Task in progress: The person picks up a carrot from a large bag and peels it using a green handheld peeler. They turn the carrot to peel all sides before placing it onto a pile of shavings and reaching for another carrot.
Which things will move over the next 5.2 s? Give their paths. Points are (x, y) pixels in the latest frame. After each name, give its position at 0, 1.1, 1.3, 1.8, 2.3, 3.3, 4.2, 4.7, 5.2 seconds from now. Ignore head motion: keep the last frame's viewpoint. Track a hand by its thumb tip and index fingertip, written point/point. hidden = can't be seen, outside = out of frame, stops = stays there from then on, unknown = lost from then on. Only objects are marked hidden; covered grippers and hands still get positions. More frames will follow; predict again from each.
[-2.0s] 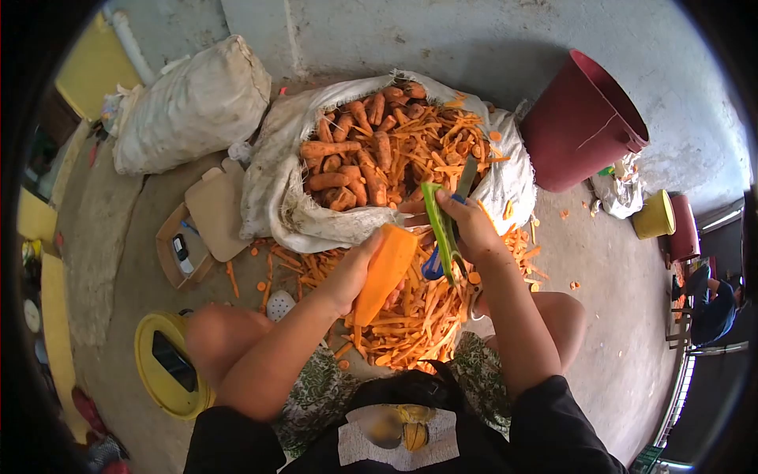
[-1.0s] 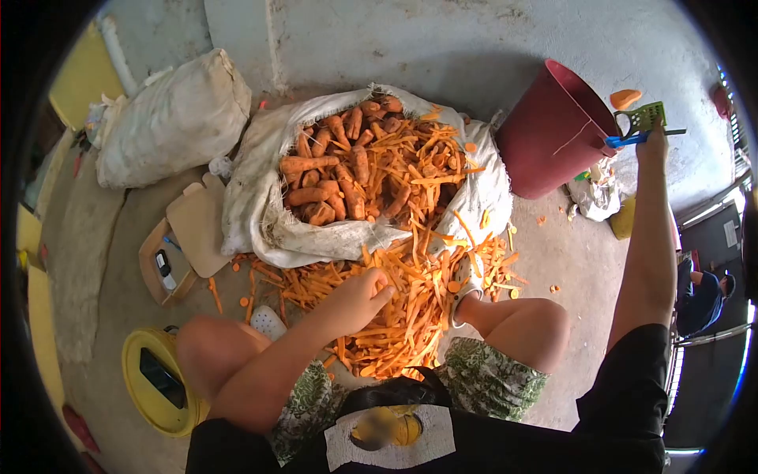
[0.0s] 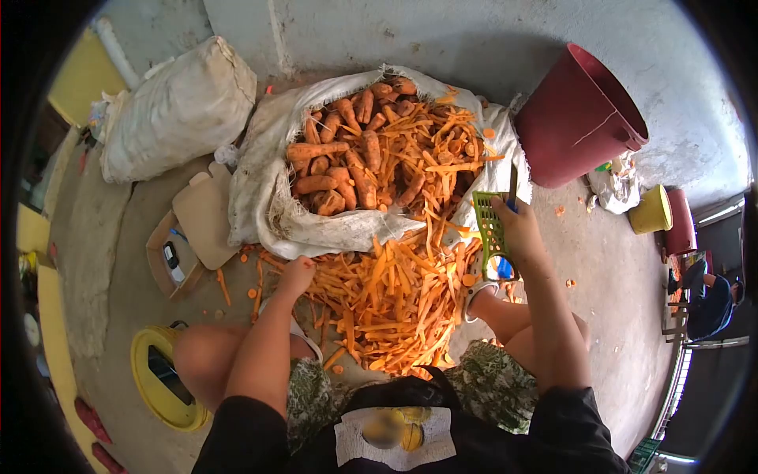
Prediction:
green handheld peeler: (490, 231) (504, 225) (502, 223) (487, 214) (410, 262) (459, 204) (402, 247) (399, 263) (457, 200)
blue-handled knife: (510, 207) (514, 204) (514, 198) (515, 195) (447, 240) (483, 186) (441, 229) (430, 237) (483, 185)
large long carrot: (314, 185) (318, 160) (333, 114) (467, 345) (422, 368) (429, 367) (376, 346) (393, 330) (427, 340)
left hand: (318, 267)/(314, 265) (301, 152)/(295, 149) (284, 96)/(296, 87) (411, 219)/(439, 239) (389, 263)/(416, 268) (407, 292)/(430, 309) (372, 262)/(394, 265) (373, 260)/(400, 262) (403, 287)/(419, 302)
right hand: (494, 200)/(487, 206) (507, 203)/(511, 200) (505, 198)/(510, 190) (503, 179)/(497, 191) (426, 227)/(422, 235) (481, 189)/(487, 195) (415, 214)/(413, 220) (412, 228)/(419, 240) (476, 183)/(479, 193)

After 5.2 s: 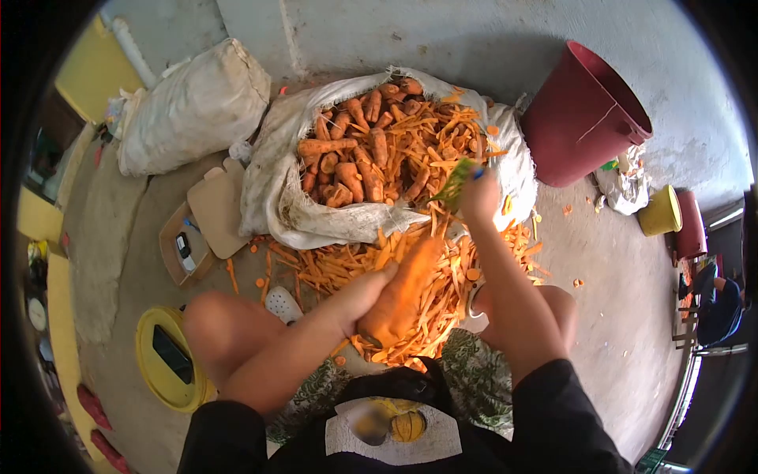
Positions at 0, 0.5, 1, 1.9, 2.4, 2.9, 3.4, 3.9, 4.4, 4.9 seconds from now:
green handheld peeler: (454, 186) (392, 218) (409, 211) (419, 202) (387, 234) (476, 181) (392, 243) (452, 186) (415, 220) (400, 231)
blue-handled knife: (478, 171) (425, 200) (439, 201) (446, 190) (419, 207) (504, 174) (421, 223) (484, 178) (447, 205) (436, 211)
large long carrot: (403, 290) (377, 263) (385, 272) (354, 246) (381, 271) (404, 287) (391, 279) (391, 276) (390, 283) (385, 280)
left hand: (395, 260)/(411, 277) (369, 231)/(392, 235) (381, 243)/(405, 254) (345, 221)/(365, 228) (371, 231)/(394, 234) (397, 250)/(418, 278) (381, 234)/(406, 241) (390, 234)/(411, 253) (390, 243)/(414, 259) (384, 236)/(409, 250)
right hand: (471, 168)/(475, 179) (407, 187)/(399, 197) (428, 190)/(433, 200) (433, 175)/(439, 194) (401, 194)/(401, 212) (499, 159)/(498, 174) (406, 208)/(414, 221) (474, 160)/(467, 177) (437, 192)/(440, 203) (415, 195)/(415, 211)

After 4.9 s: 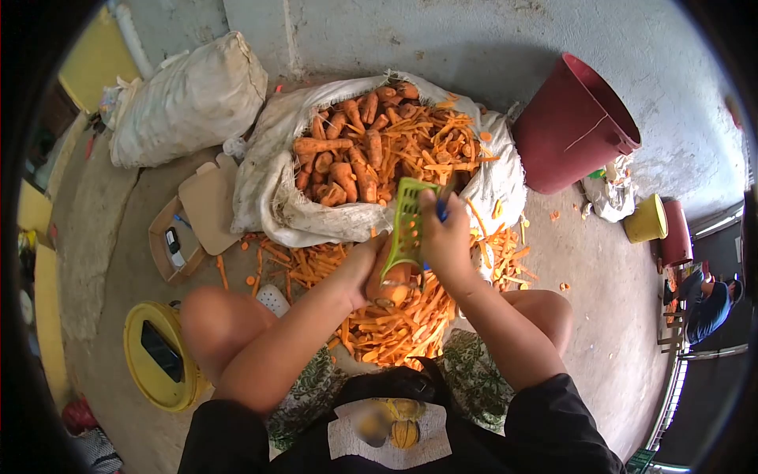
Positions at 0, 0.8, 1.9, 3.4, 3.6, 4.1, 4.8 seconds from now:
green handheld peeler: (406, 226) (434, 201) (391, 241) (457, 186) (458, 182) (403, 220) (443, 188)
blue-handled knife: (442, 209) (470, 188) (423, 225) (482, 177) (489, 179) (434, 207) (476, 177)
large long carrot: (388, 275) (391, 270) (386, 278) (410, 280) (397, 265) (390, 264) (375, 250)
left hand: (388, 232)/(412, 246) (391, 232)/(413, 251) (379, 234)/(400, 235) (403, 252)/(423, 277) (393, 240)/(412, 263) (382, 232)/(405, 244) (397, 263)/(391, 249)
right hand: (422, 192)/(421, 208) (453, 172)/(450, 188) (407, 210)/(411, 214) (473, 173)/(474, 181) (481, 164)/(472, 179) (423, 195)/(427, 206) (464, 159)/(466, 182)

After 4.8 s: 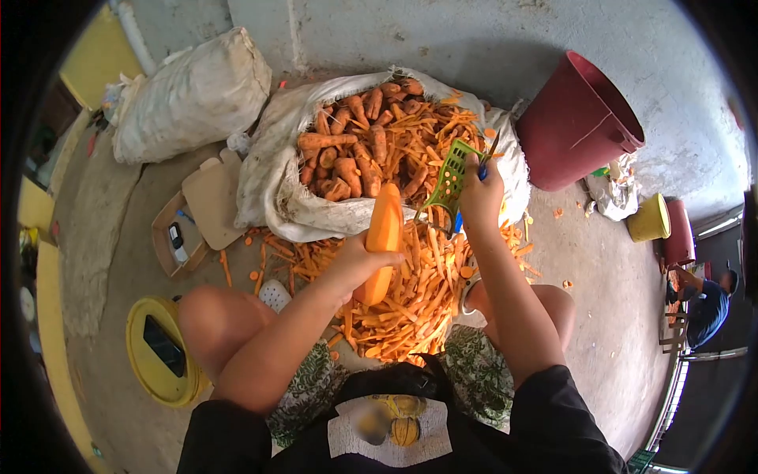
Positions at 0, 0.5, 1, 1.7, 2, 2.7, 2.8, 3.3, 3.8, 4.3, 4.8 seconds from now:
green handheld peeler: (449, 181) (435, 248) (434, 254) (421, 279) (382, 286) (413, 223) (424, 234) (426, 265) (420, 238) (412, 294) (572, 128)
blue-handled knife: (482, 171) (430, 208) (426, 217) (403, 281) (394, 308) (431, 203) (433, 205) (419, 234) (418, 248) (417, 260) (564, 157)
large long carrot: (380, 243) (379, 234) (391, 230) (381, 241) (373, 231) (389, 247) (391, 241) (390, 233) (403, 277) (385, 272) (554, 124)
left hand: (402, 257)/(396, 243) (397, 250)/(387, 227) (389, 256)/(380, 236) (407, 263)/(398, 235) (391, 239)/(395, 210) (394, 279)/(394, 245) (397, 270)/(395, 236) (387, 260)/(390, 232) (388, 287)/(398, 256) (362, 273)/(385, 241) (361, 263)/(375, 213)
right hand: (470, 153)/(471, 176) (419, 210)/(433, 212) (423, 221)/(430, 216) (392, 249)/(393, 248) (361, 250)/(349, 238) (415, 194)/(419, 198) (420, 203)/(429, 205) (422, 238)/(429, 225) (422, 222)/(429, 221) (397, 263)/(387, 274) (592, 127)/(578, 126)

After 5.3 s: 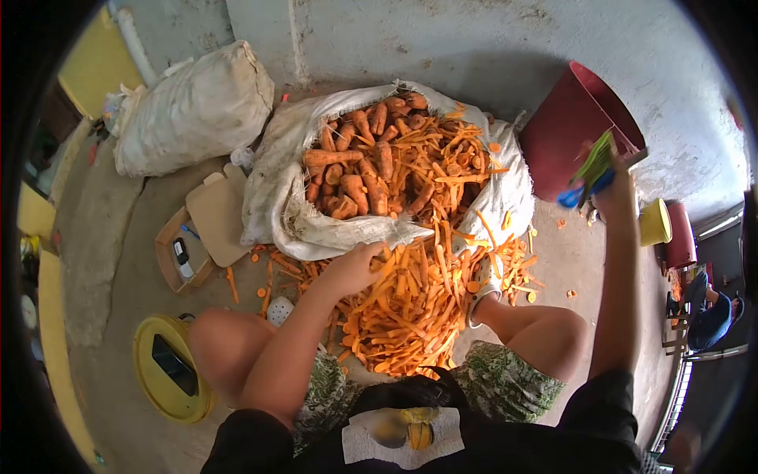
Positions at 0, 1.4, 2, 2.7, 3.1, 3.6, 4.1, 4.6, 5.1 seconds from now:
green handheld peeler: (595, 164) (496, 248) (494, 251) (483, 246) (479, 239) (479, 239) (479, 238) (466, 236) (443, 240)
blue-handled knife: (602, 181) (507, 231) (506, 248) (492, 242) (488, 236) (489, 237) (490, 236) (479, 218) (459, 189)
short thick carrot: hidden hidden hidden hidden hidden hidden (319, 192) (304, 164) (342, 209)
left hand: (378, 276)/(379, 246) (344, 239)/(331, 227) (307, 217)/(307, 219) (313, 205)/(309, 202) (327, 203)/(329, 193) (325, 201)/(325, 196) (318, 189)/(315, 196) (301, 166)/(318, 162) (320, 189)/(349, 196)
right hand: (611, 149)/(599, 138) (495, 230)/(501, 235) (493, 235)/(495, 240) (484, 229)/(486, 232) (482, 222)/(482, 224) (483, 223)/(482, 223) (484, 219)/(483, 221) (466, 216)/(471, 220) (432, 192)/(430, 205)

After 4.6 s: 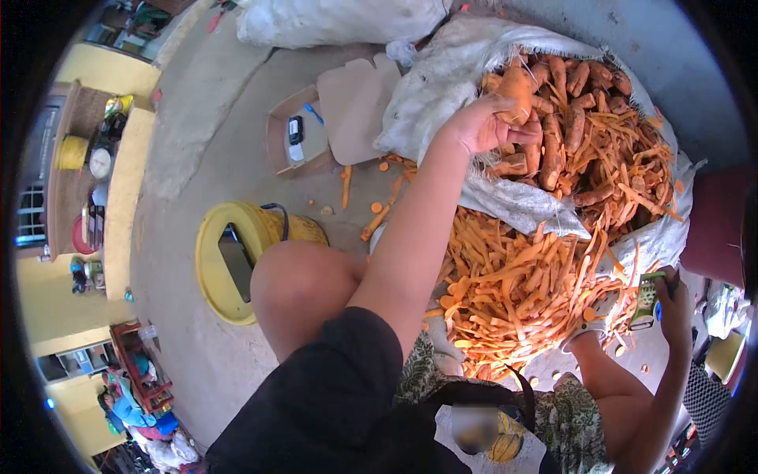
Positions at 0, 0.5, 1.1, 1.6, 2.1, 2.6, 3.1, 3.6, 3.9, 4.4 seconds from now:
green handheld peeler: (646, 299) (667, 351) (635, 318) (631, 332) (641, 274) (664, 261) (662, 257) (630, 296) (651, 304) (666, 264)
blue-handled knife: (667, 290) (716, 311) (695, 292) (691, 317) (685, 270) (703, 264) (696, 269) (678, 291) (698, 300) (699, 274)
short thick carrot: (513, 95) (579, 211) (593, 360) (587, 357) (577, 348) (577, 383) (581, 376) (572, 353) (574, 353) (583, 374)
left hand: (510, 96)/(529, 101) (569, 165)/(594, 196) (603, 301)/(624, 322) (597, 314)/(614, 317) (598, 306)/(604, 322) (599, 345)/(595, 365) (600, 329)/(603, 363) (595, 307)/(596, 323) (603, 314)/(608, 331) (611, 341)/(597, 362)
right hand: (659, 279)/(658, 284) (699, 292)/(685, 302) (679, 263)/(656, 273) (683, 288)/(661, 299) (676, 244)/(657, 262) (698, 242)/(681, 255) (687, 246)/(676, 258) (671, 266)/(663, 268) (692, 274)/(675, 277) (698, 253)/(687, 257)

